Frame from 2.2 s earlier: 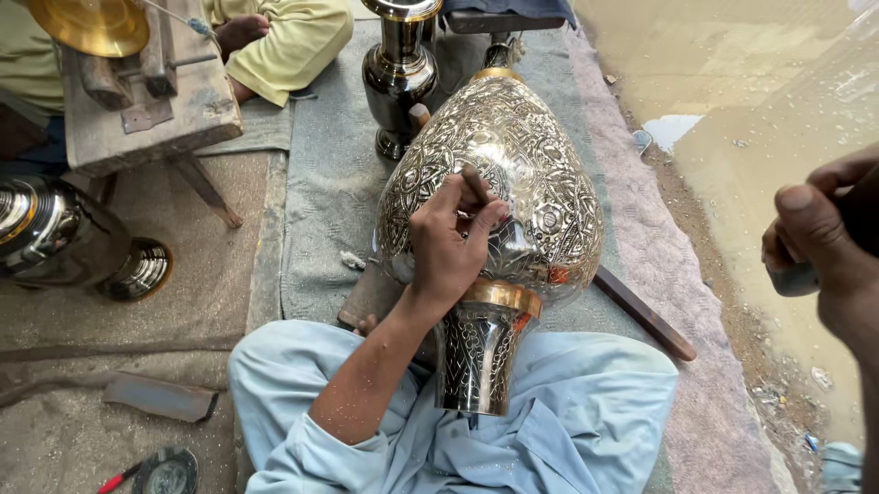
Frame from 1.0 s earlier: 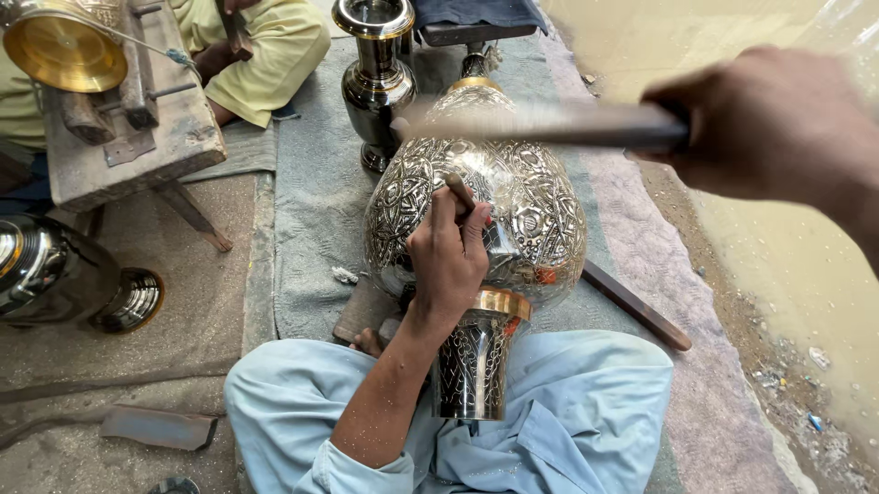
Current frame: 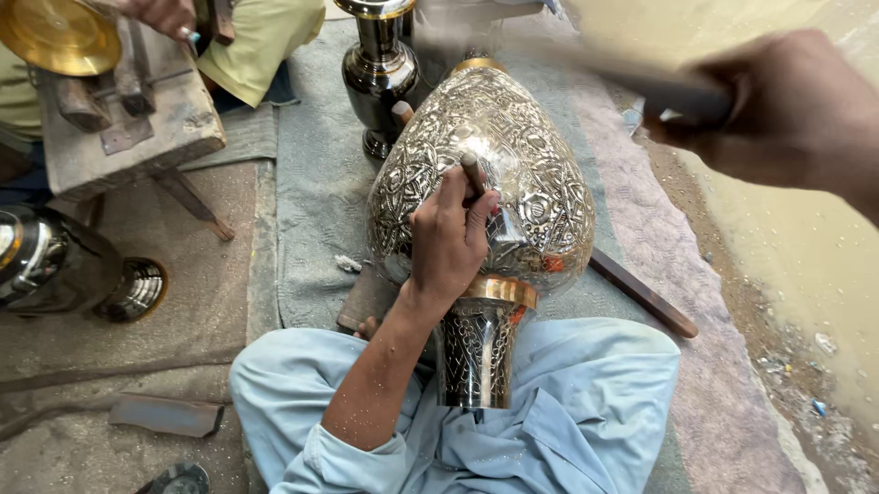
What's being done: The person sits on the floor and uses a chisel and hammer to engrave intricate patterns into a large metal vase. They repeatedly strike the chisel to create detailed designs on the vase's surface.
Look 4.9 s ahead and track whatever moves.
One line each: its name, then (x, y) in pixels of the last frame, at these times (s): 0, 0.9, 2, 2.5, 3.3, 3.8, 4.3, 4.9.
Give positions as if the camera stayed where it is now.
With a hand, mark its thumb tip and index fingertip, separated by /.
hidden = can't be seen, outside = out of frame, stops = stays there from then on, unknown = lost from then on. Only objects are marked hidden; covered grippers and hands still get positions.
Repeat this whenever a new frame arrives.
small metal chisel: (474, 176) (481, 184) (431, 181) (479, 168) (482, 167) (487, 169) (491, 175) (407, 140)
wooden hammer stick: (604, 71) (606, 124) (670, 154) (611, 178) (734, 55) (661, 66) (590, 143) (715, 200)
left hand: (493, 187)/(480, 182) (499, 200)/(482, 193) (448, 172)/(448, 167) (502, 187)/(481, 178) (505, 182)/(483, 179) (508, 184)/(485, 180) (508, 187)/(495, 169) (441, 146)/(432, 135)
right hand: (654, 142)/(651, 103) (656, 172)/(652, 152) (683, 222)/(695, 195) (654, 230)/(638, 208) (675, 148)/(683, 127) (665, 143)/(670, 128) (658, 165)/(665, 139) (692, 245)/(684, 204)

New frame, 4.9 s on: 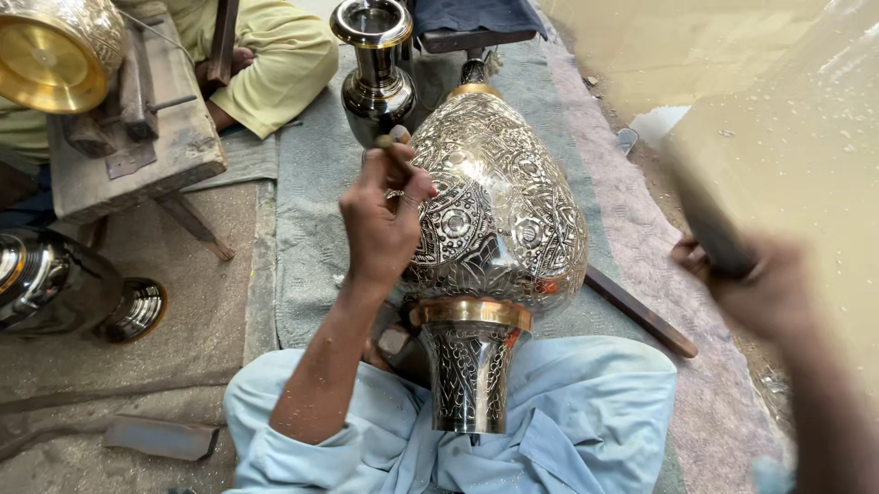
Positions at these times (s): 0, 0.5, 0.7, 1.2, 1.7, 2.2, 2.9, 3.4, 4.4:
small metal chisel: (398, 158) (541, 215) (540, 220) (549, 207) (553, 212) (555, 218) (554, 231) (552, 239) (547, 246)
wooden hammer stick: (703, 213) (643, 284) (677, 262) (736, 224) (738, 257) (705, 247) (642, 263) (630, 298) (694, 272)
left hand: (431, 163)/(423, 153) (533, 249)/(547, 211) (539, 240)/(543, 212) (537, 232)/(539, 213) (539, 234)/(535, 221) (541, 241)/(538, 225) (533, 254)/(546, 231) (528, 257)/(553, 236) (538, 267)/(550, 241)
right hand: (682, 257)/(674, 216) (608, 323)/(630, 336) (645, 293)/(668, 288) (663, 270)/(672, 266) (669, 295)/(675, 291) (656, 289)/(660, 279) (644, 313)/(656, 299) (638, 346)/(642, 329) (637, 311)/(644, 307)

